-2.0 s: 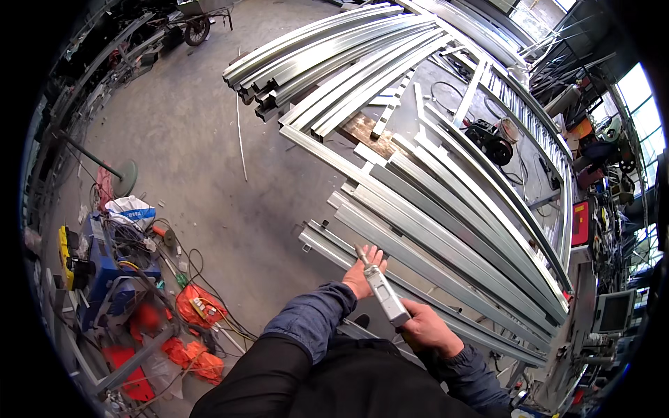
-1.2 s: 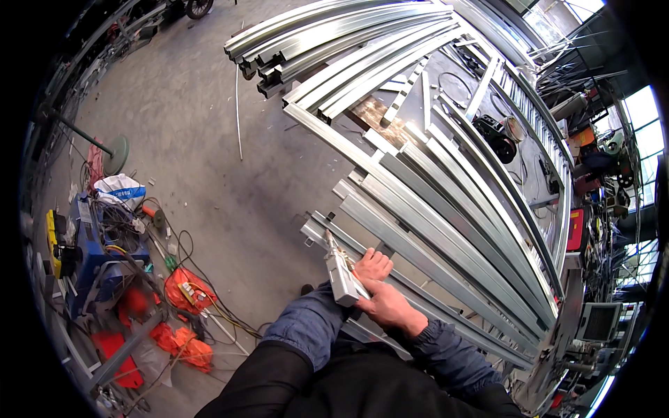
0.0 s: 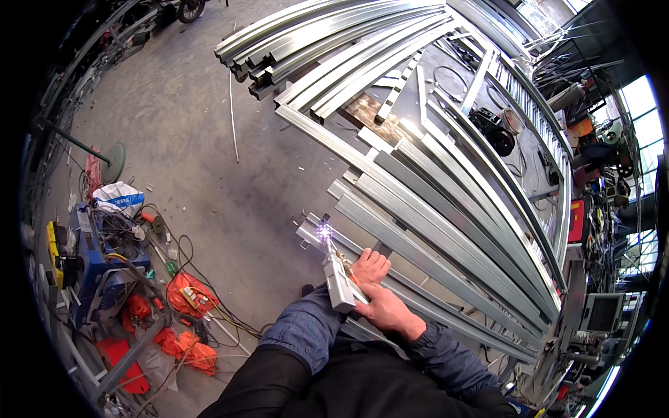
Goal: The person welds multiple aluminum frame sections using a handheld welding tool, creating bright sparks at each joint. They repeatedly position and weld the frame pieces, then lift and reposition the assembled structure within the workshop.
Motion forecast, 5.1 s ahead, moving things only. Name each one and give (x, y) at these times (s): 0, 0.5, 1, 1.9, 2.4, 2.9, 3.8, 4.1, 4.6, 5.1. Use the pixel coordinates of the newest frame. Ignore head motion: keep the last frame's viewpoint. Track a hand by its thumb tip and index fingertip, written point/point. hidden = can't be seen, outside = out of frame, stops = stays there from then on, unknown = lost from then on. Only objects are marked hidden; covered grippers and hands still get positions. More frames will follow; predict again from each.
silver handheld laser welding gun: (340, 283) (341, 285) (343, 287) (384, 297) (379, 231) (375, 229) (377, 232) (378, 234) (381, 235) (408, 234)
left hand: (383, 276)/(382, 266) (383, 275)/(381, 267) (383, 277)/(382, 267) (384, 276)/(384, 266) (379, 280)/(387, 264) (376, 286)/(381, 270) (374, 283)/(385, 268) (373, 285)/(385, 268) (372, 292)/(382, 271) (375, 291)/(385, 266)
right hand: (350, 305)/(356, 294) (351, 307)/(352, 286) (353, 309)/(352, 284) (392, 320)/(385, 301) (394, 241)/(387, 258) (388, 237)/(381, 255) (391, 240)/(384, 257) (392, 242)/(383, 258) (394, 243)/(385, 259) (429, 247)/(407, 258)

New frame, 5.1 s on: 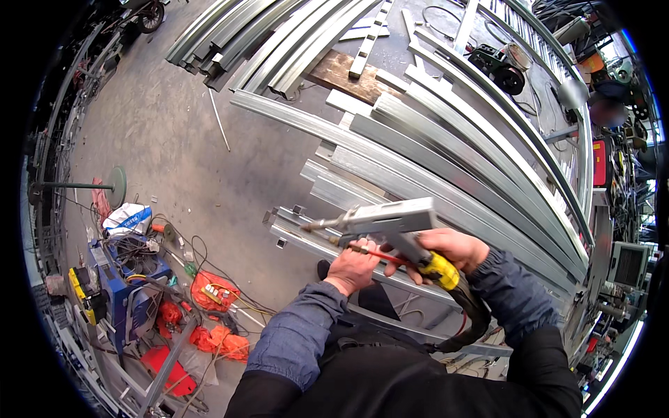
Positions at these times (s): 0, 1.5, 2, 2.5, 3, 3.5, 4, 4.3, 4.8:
silver handheld laser welding gun: (390, 222) (487, 351) (473, 342) (473, 340) (475, 340) (477, 341) (479, 341) (477, 341) (490, 350)
left hand: (374, 276)/(380, 249) (444, 298)/(457, 278) (443, 297)/(452, 280) (445, 297)/(452, 280) (444, 296)/(451, 281) (444, 297)/(452, 278) (443, 298)/(452, 277) (439, 296)/(450, 277) (441, 283)/(447, 273)
right hand: (418, 237)/(393, 250) (495, 365)/(490, 351) (483, 358)/(479, 342) (484, 355)/(480, 339) (485, 355)/(481, 340) (487, 355)/(482, 338) (488, 356)/(483, 341) (486, 356)/(480, 341) (493, 365)/(489, 349)

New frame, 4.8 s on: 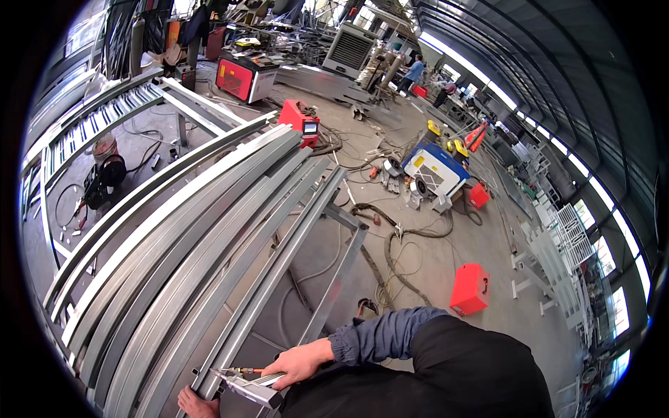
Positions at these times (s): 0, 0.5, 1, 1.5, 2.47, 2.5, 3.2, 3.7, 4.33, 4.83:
silver handheld laser welding gun: (254, 391) (224, 343) (199, 326) (201, 339) (202, 337) (202, 337) (204, 336) (203, 334) (252, 316) (344, 301)
left hand: (203, 395)/(191, 389) (207, 396)/(184, 387) (218, 402)/(192, 396) (218, 402)/(191, 394) (218, 404)/(192, 396) (218, 404)/(192, 396) (217, 404)/(191, 397) (215, 403)/(190, 397) (213, 402)/(187, 397) (223, 367)/(205, 355)
right hand: (278, 388)/(263, 380) (247, 336)/(245, 342) (203, 315)/(219, 325) (204, 328)/(221, 337) (207, 326)/(222, 332) (207, 326)/(221, 332) (208, 325)/(222, 336) (208, 324)/(222, 335) (270, 311)/(270, 321) (368, 302)/(350, 291)

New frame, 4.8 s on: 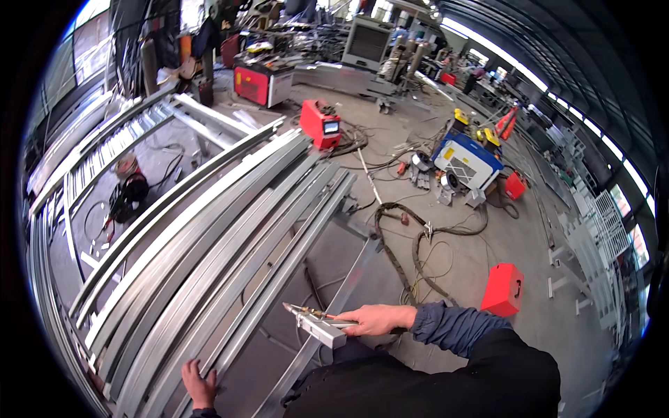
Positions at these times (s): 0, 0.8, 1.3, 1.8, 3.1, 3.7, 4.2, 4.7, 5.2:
silver handheld laser welding gun: (321, 328) (371, 238) (349, 234) (329, 244) (320, 253) (321, 249) stops
left hand: (217, 374)/(201, 362) (270, 304)/(266, 292) (272, 295)/(266, 284) (276, 296)/(262, 286) (288, 291)/(261, 283) stops
right hand: (344, 333)/(331, 318) (389, 241)/(378, 239) (368, 237)/(357, 233) (347, 237)/(337, 239) (336, 245)/(329, 247) (337, 240)/(330, 244) stops

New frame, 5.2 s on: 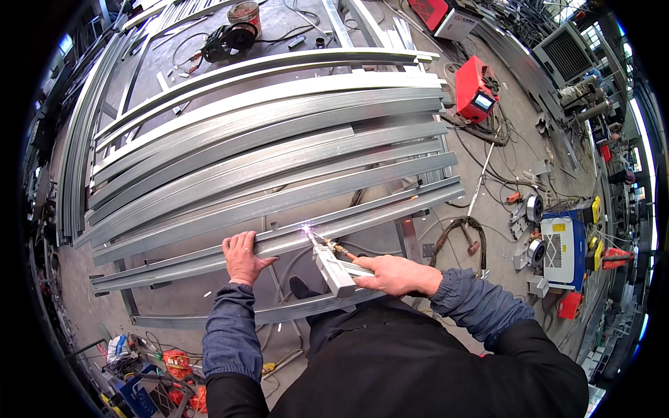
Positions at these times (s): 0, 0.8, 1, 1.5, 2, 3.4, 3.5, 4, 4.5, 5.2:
silver handheld laser welding gun: (333, 270) (357, 220) (343, 209) (335, 196) (336, 194) (358, 221) (365, 224) (449, 243) (490, 229) (494, 214)
left hand: (276, 260)/(255, 234) (276, 258)/(259, 235) (276, 259)/(259, 235) (278, 259)/(260, 235) (275, 262)/(260, 237) (272, 264)/(257, 240) (272, 261)/(256, 237) (271, 260)/(255, 239) (409, 228)/(411, 207) (402, 217)/(411, 198)
right hand: (355, 282)/(352, 264) (381, 220)/(379, 235) (363, 207)/(364, 222) (354, 190)/(362, 208) (354, 188)/(359, 207) (379, 218)/(372, 229) (387, 222)/(376, 232) (464, 261)/(451, 254) (504, 245)/(492, 230) (508, 226)/(494, 219)

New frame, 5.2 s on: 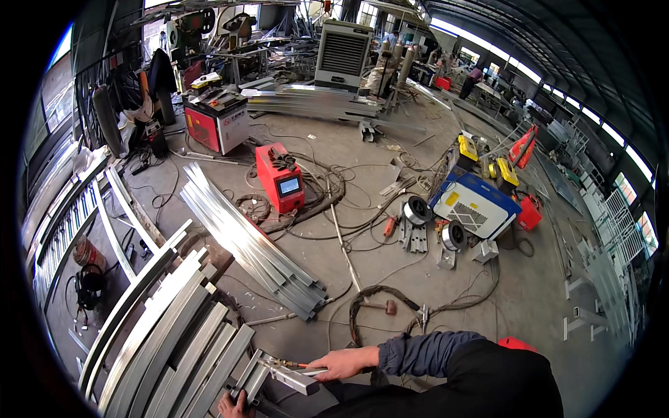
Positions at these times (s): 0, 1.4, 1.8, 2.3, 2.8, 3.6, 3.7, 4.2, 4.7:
right hand: (315, 380)/(307, 372) (305, 386)/(301, 380) (301, 385)/(299, 378) stops

